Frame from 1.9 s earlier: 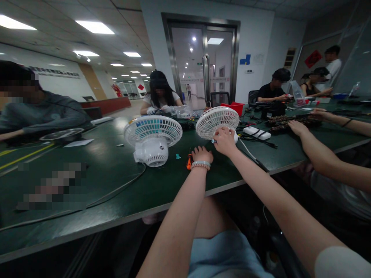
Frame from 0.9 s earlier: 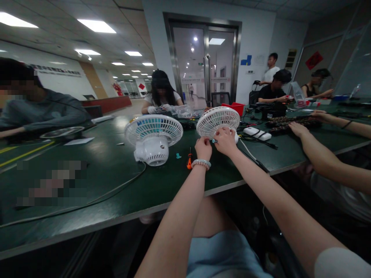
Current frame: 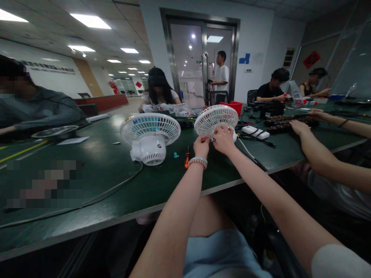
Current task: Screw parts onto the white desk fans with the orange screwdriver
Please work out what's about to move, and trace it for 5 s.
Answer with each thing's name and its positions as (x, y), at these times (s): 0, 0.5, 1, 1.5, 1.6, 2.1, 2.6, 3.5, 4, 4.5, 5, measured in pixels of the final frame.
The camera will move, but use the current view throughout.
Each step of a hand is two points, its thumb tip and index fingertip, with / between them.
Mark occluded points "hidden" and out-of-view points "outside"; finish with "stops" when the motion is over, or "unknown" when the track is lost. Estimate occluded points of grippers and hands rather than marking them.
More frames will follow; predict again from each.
orange and black screwdriver: (187, 158) (187, 158) (187, 158) (187, 158) (187, 158) (187, 158) (187, 158) (186, 148) (190, 149) stops
left hand: (209, 139)/(209, 137) (210, 140)/(210, 138) (211, 141)/(209, 138) (212, 140)/(212, 139) (212, 140)/(213, 139) (212, 140)/(212, 141) (199, 151)/(195, 146) (185, 150)/(186, 147) (189, 152)/(190, 149) stops

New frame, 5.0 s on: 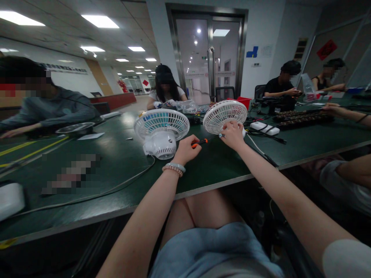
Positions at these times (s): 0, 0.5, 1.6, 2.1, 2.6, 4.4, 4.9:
left hand: (198, 146)/(200, 143) (198, 146)/(200, 144) (193, 137)/(193, 136) (190, 135)/(191, 137) (189, 138)/(192, 133) (191, 135)/(191, 138) (190, 140)/(190, 135)

